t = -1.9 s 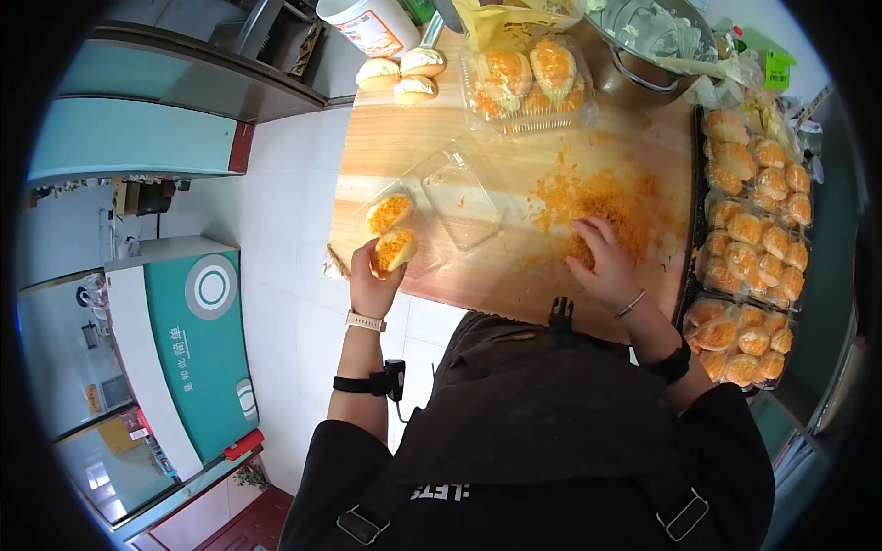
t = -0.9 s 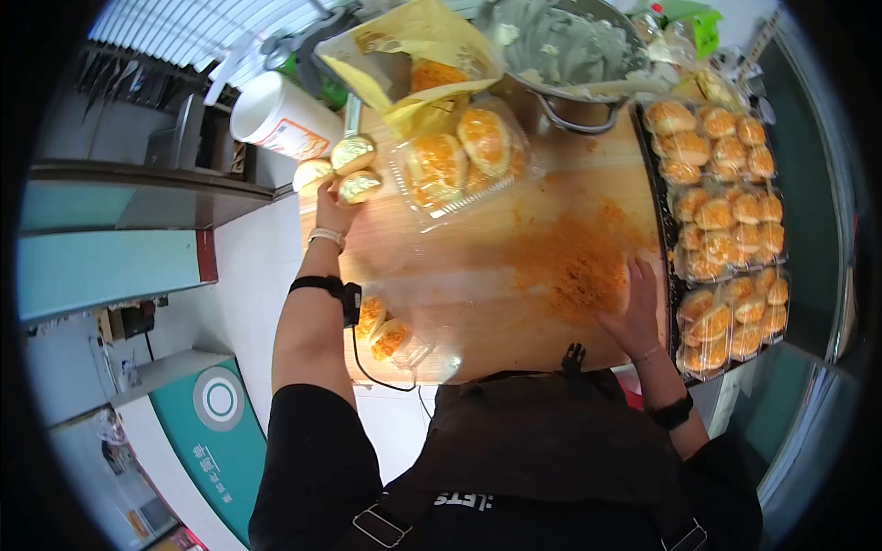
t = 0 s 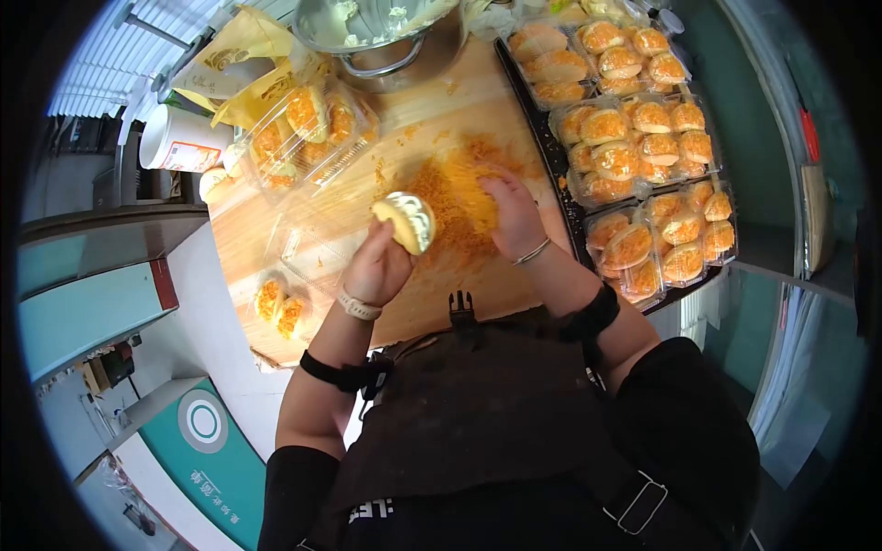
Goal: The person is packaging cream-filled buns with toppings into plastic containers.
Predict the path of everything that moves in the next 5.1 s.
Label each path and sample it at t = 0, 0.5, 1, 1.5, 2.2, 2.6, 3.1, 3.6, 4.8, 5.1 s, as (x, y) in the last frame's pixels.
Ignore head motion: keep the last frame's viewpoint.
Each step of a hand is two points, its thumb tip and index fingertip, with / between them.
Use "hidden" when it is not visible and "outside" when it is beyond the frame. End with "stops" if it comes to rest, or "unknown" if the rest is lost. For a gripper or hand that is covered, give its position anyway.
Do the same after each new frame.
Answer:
cream-filled bun: (407, 220) (417, 204) (413, 226) (353, 305) (293, 328) (302, 322) (315, 330) (323, 332) stops
cream-filled bun: (215, 185) (215, 185) (215, 185) (215, 185) (215, 185) (215, 185) (215, 185) (215, 185) (214, 197) (211, 260)
left hand: (385, 220)/(405, 197) (412, 199)/(422, 168) (417, 224)/(386, 203) (369, 328)/(329, 279) (307, 342)/(288, 323) (311, 339)/(283, 315) (321, 346)/(299, 327) (328, 345)/(301, 325) (221, 211)/(209, 202) (221, 276)/(198, 260)
right hand: (480, 187)/(472, 173) (456, 232)/(453, 192) (449, 249)/(483, 179) (370, 318)/(330, 259) (350, 270)/(337, 252) (349, 272)/(331, 254) (345, 266)/(328, 244) (358, 263)/(344, 238) (442, 224)/(442, 204) (478, 187)/(469, 185)

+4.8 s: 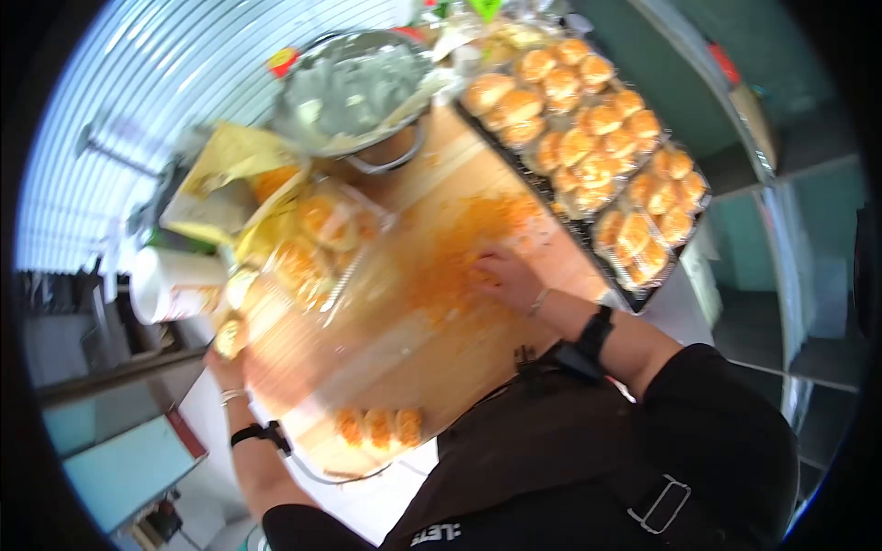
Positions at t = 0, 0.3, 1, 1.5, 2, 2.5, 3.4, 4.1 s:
cream-filled bun: (230, 336) (264, 400) (476, 323) (476, 306) (473, 309) (393, 423) (356, 434) (356, 434)
cream-filled bun: (243, 287) (243, 287) (243, 287) (243, 287) (243, 287) (243, 287) (243, 287) (238, 350)
left hand: (242, 348)/(225, 342) (282, 413)/(249, 405) (519, 331)/(463, 285) (505, 316)/(430, 291) (494, 327)/(428, 299) (416, 432)/(376, 427) (252, 357)/(216, 324) (250, 361)/(205, 352)
right hand: (481, 284)/(474, 267) (501, 240)/(489, 242) (515, 316)/(495, 317) (535, 295)/(517, 261) (503, 328)/(474, 262) (452, 405)/(397, 378) (485, 306)/(471, 251) (484, 296)/(492, 237)

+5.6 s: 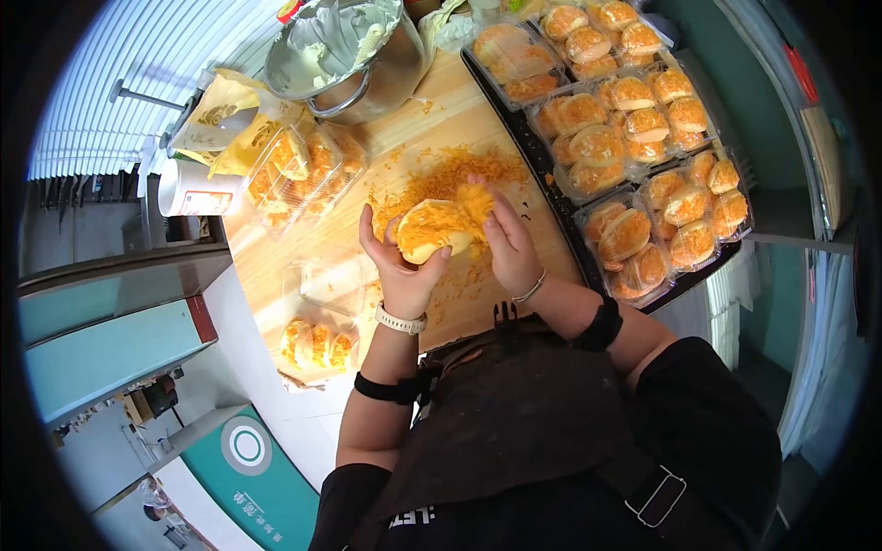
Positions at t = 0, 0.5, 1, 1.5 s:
cream-filled bun: (436, 230) (429, 237) (321, 350) (310, 363)
left hand: (447, 250)/(367, 207) (439, 256)/(386, 221) (339, 355)/(285, 350) (290, 375)/(263, 370)
right hand: (481, 220)/(478, 183) (444, 250)/(442, 205) (411, 290)/(411, 248) (360, 288)/(372, 272)

